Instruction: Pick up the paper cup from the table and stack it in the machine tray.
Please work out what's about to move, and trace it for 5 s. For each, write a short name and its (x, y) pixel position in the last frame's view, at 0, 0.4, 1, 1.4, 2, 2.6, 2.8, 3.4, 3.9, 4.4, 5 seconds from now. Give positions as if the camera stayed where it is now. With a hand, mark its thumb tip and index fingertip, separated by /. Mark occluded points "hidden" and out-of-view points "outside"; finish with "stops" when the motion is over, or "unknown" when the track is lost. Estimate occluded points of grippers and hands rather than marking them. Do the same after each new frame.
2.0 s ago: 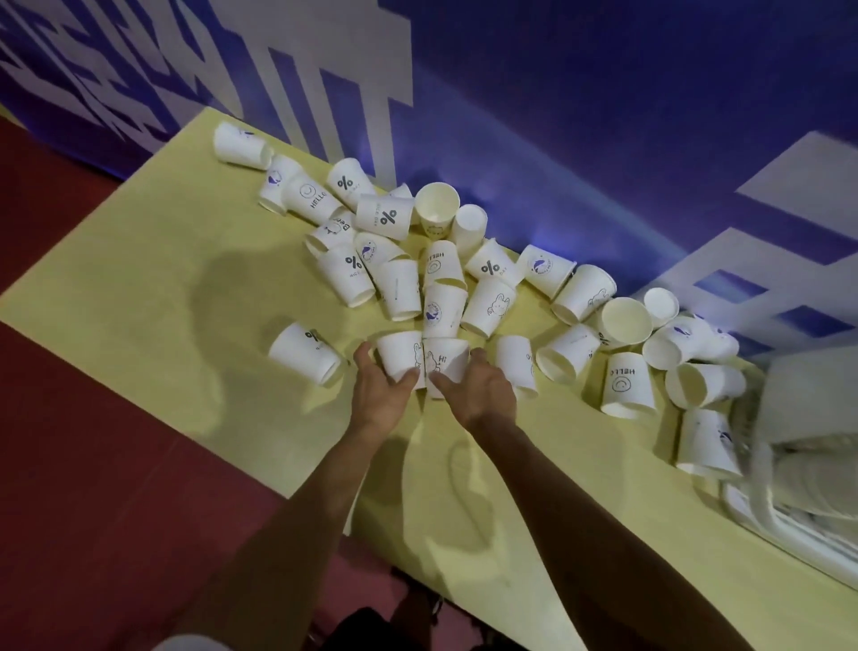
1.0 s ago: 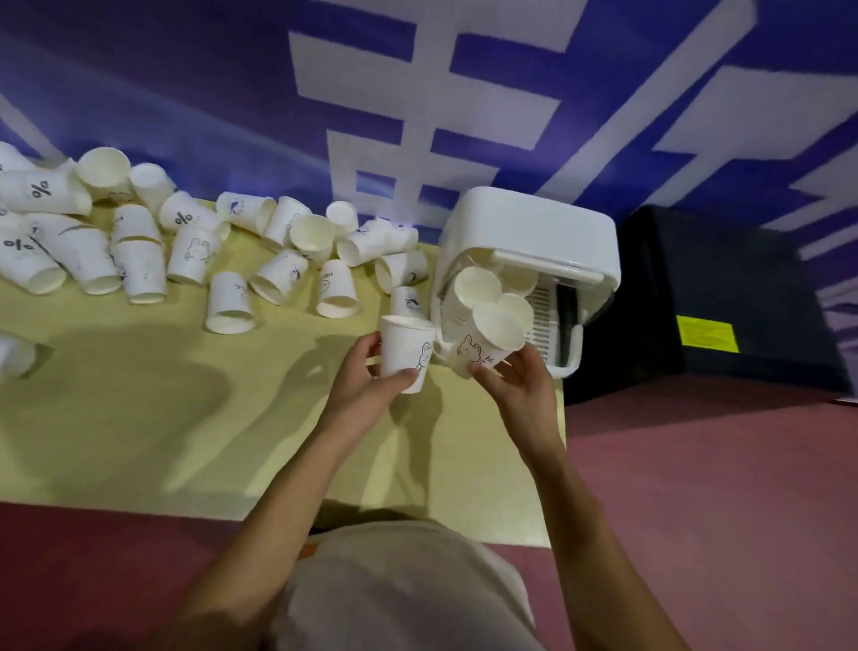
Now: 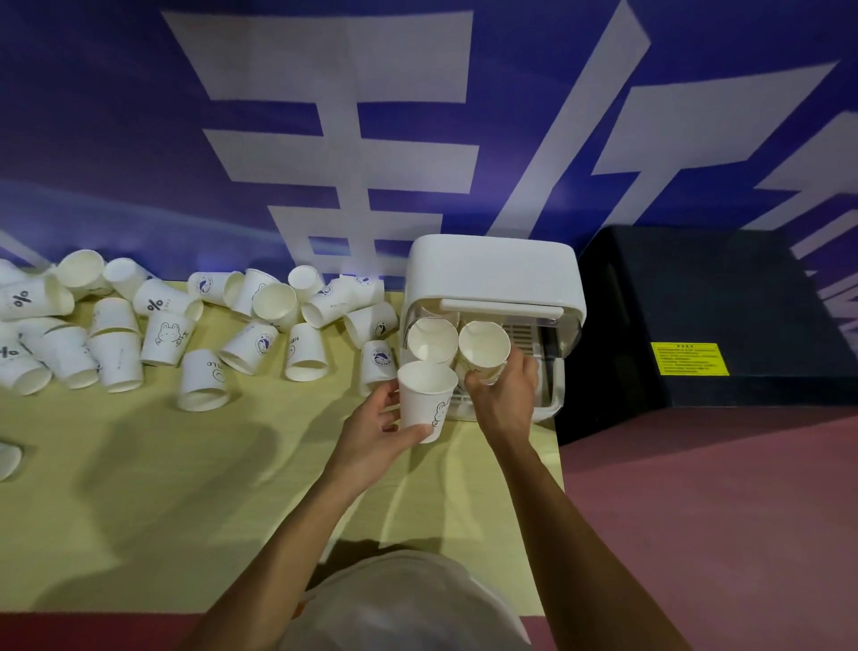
white paper cup with rabbit drawing: (426, 399) (426, 401) (433, 381) (494, 353) (481, 358) stops
white paper cup with percent sign: (7, 460) (7, 460) (7, 460) (7, 460) (7, 460) (7, 460) (7, 460) (24, 455) (58, 452) (44, 449) (155, 383)
white paper cup with percent sign: (17, 366) (17, 366) (17, 366) (17, 366) (17, 366) (17, 366) (17, 366) (17, 366) (8, 367) outside (138, 359)
left hand: (430, 430)/(410, 383) (431, 432)/(411, 386) (442, 418)/(422, 368) (450, 404)/(433, 365) (425, 392)/(411, 366) (229, 427)/(222, 407) (115, 445)/(102, 428) outside outside outside (92, 390)/(68, 367)
right hand: (468, 377)/(500, 355) (476, 375)/(501, 351) (453, 370)/(458, 388) (485, 360)/(509, 352) (469, 378)/(513, 352) (270, 417)/(277, 390) (151, 426)/(160, 391) outside outside outside (115, 384)/(149, 351)

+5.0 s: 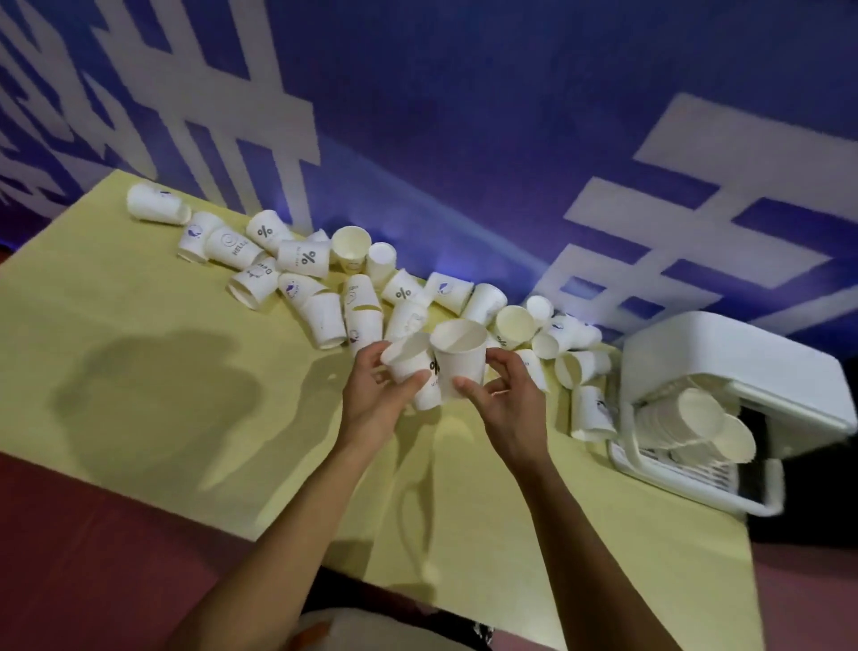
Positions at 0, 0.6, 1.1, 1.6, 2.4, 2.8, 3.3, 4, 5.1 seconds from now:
white paper cup with percent sign: (413, 369) (637, 411) (639, 383) (651, 391) (705, 416) (765, 438) (721, 434) (720, 435) hidden
white paper cup with percent sign: (459, 354) (748, 434) (776, 446) (731, 439) (759, 445) (776, 448) hidden hidden hidden
left hand: (428, 373)/(393, 342) (707, 443)/(667, 386) (703, 412)/(679, 363) (722, 421)/(689, 371) (748, 455)/(733, 399) (726, 441)/(713, 403) (724, 425)/(713, 398) (720, 429)/(702, 405) (226, 350)/(220, 338)
right hand: (460, 376)/(483, 354) (752, 454)/(761, 432) (751, 449)/(791, 447) (726, 449)/(778, 450) (770, 439)/(779, 416) (787, 454)/(855, 442) (746, 452)/(785, 441) (742, 447)/(763, 426) (275, 344)/(294, 306)

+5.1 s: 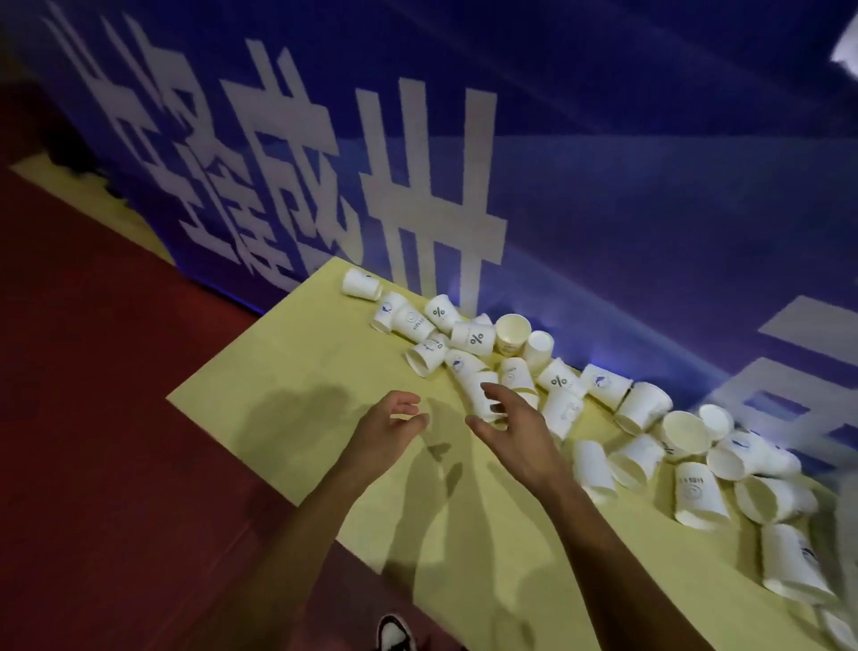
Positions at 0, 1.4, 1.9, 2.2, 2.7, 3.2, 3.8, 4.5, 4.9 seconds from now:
white paper cup with Dear print: (428, 354) (429, 347) (431, 333) (475, 358) (594, 452) (676, 477) outside outside outside
white paper cup with percent sign: (472, 337) (466, 338) (481, 342) (536, 372) (664, 463) (767, 490) outside outside outside
left hand: (428, 415)/(423, 404) (431, 360)/(411, 348) (438, 343)/(428, 315) (477, 369)/(477, 332) (620, 460)/(597, 406) (712, 480)/(674, 423) outside outside outside
right hand: (467, 417)/(482, 385) (467, 349)/(473, 327) (473, 352)/(500, 323) (527, 380)/(564, 345) (654, 471)/(704, 450) (749, 508)/(801, 514) outside outside outside

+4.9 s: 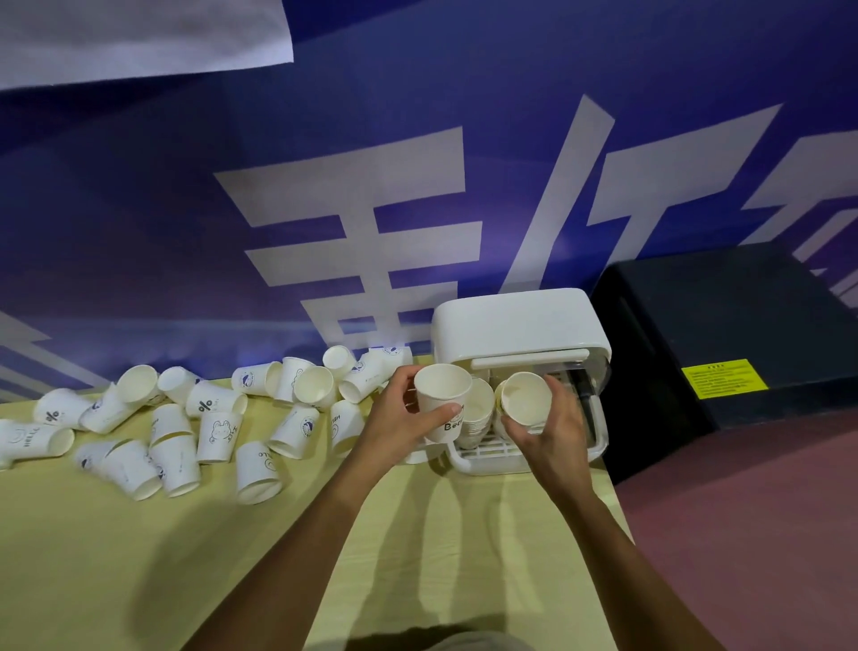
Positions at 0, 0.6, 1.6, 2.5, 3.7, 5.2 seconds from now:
white paper cup with Dear print: (442, 400) (448, 405) (514, 387) (524, 407) (508, 407) (508, 407)
white paper cup with percent sign: (523, 403) (518, 406) (512, 434) hidden hidden hidden
white paper cup with HELLO smiley: (257, 471) (257, 471) (257, 471) (257, 471) (258, 469) (328, 421)
white paper cup with blue logo: (295, 431) (295, 431) (295, 431) (295, 431) (277, 432) (379, 374)
left hand: (461, 408)/(435, 370) (463, 412)/(439, 371) (481, 419)/(475, 375) (454, 409)/(448, 392) (236, 480)/(232, 466) (307, 426)/(292, 389)
right hand: (502, 417)/(543, 377) (504, 420)/(535, 386) (505, 409)/(531, 367) (512, 426)/(551, 379) (302, 457)/(284, 425) (390, 390)/(423, 360)

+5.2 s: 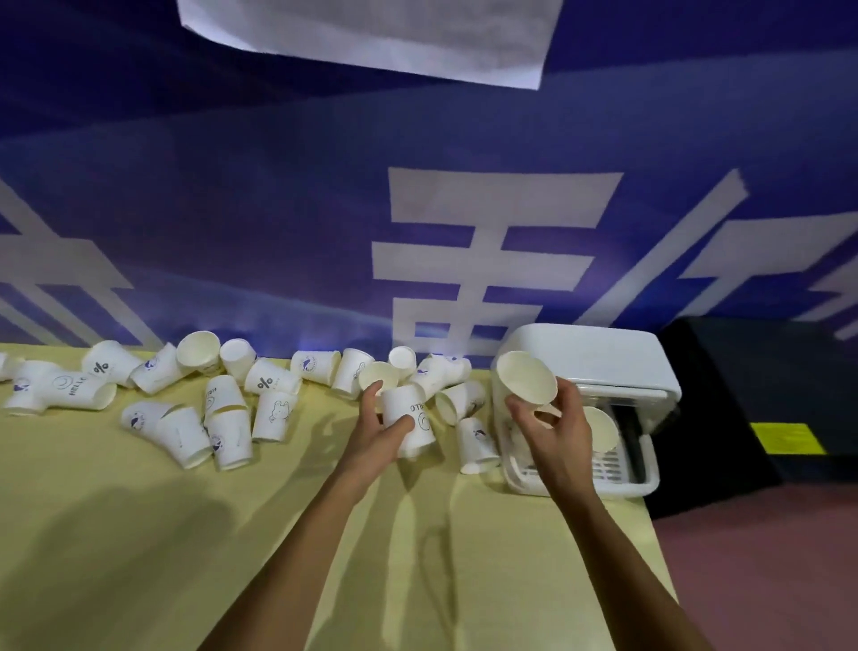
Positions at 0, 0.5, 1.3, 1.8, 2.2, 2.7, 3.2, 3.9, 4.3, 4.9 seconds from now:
white paper cup with HELLO smiley: (408, 419) (487, 416) (515, 423) (510, 423) (534, 415) (625, 419) (621, 433) (589, 427) stops
white paper cup with blue logo: (524, 384) (657, 425) (655, 443) (652, 445) (705, 462) (705, 462) (705, 462) hidden hidden hidden
left hand: (410, 421)/(387, 382) (492, 418)/(464, 388) (527, 418)/(489, 404) (518, 416)/(489, 405) (543, 405)/(517, 401) (543, 421)/(532, 427) (542, 429)/(529, 430) (536, 428)/(525, 428) (522, 435)/(512, 433) (422, 447)/(412, 452)
right hand: (510, 399)/(541, 377) (611, 429)/(641, 408) (592, 440)/(620, 417) (594, 443)/(623, 422) (543, 453)/(578, 401) (613, 434)/(666, 401) (608, 448)/(652, 406) (587, 454)/(625, 424) (574, 447)/(588, 421) (449, 448)/(458, 425)

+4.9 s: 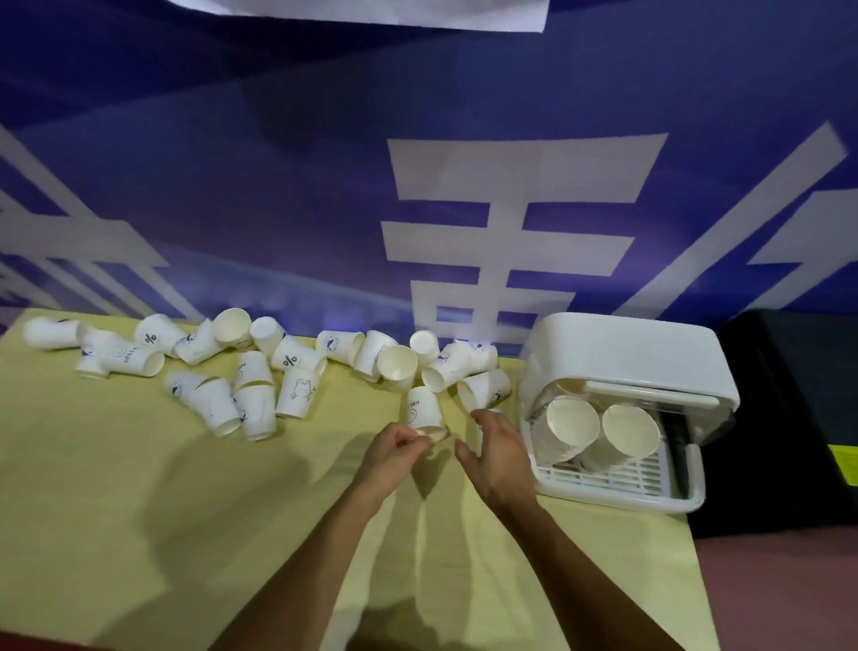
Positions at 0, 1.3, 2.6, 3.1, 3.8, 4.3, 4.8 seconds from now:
white paper cup with HELLO smiley: (425, 412) (419, 406) (677, 465) (661, 479) (667, 452) (728, 453) (691, 452)
white paper cup with blue logo: (448, 366) (455, 368) (718, 466) (664, 445) (685, 463) hidden hidden
left hand: (431, 438)/(421, 441) (424, 399)/(403, 386) (699, 507)/(662, 442) (675, 520)/(645, 454) (683, 486)/(651, 430) (713, 486)/(679, 424) (649, 469)/(641, 448)
right hand: (459, 441)/(472, 418) (450, 376)/(473, 341) (702, 499)/(731, 467) (655, 469)/(685, 430) (702, 462)/(698, 448) (727, 461)/(752, 423) (674, 465)/(704, 436)

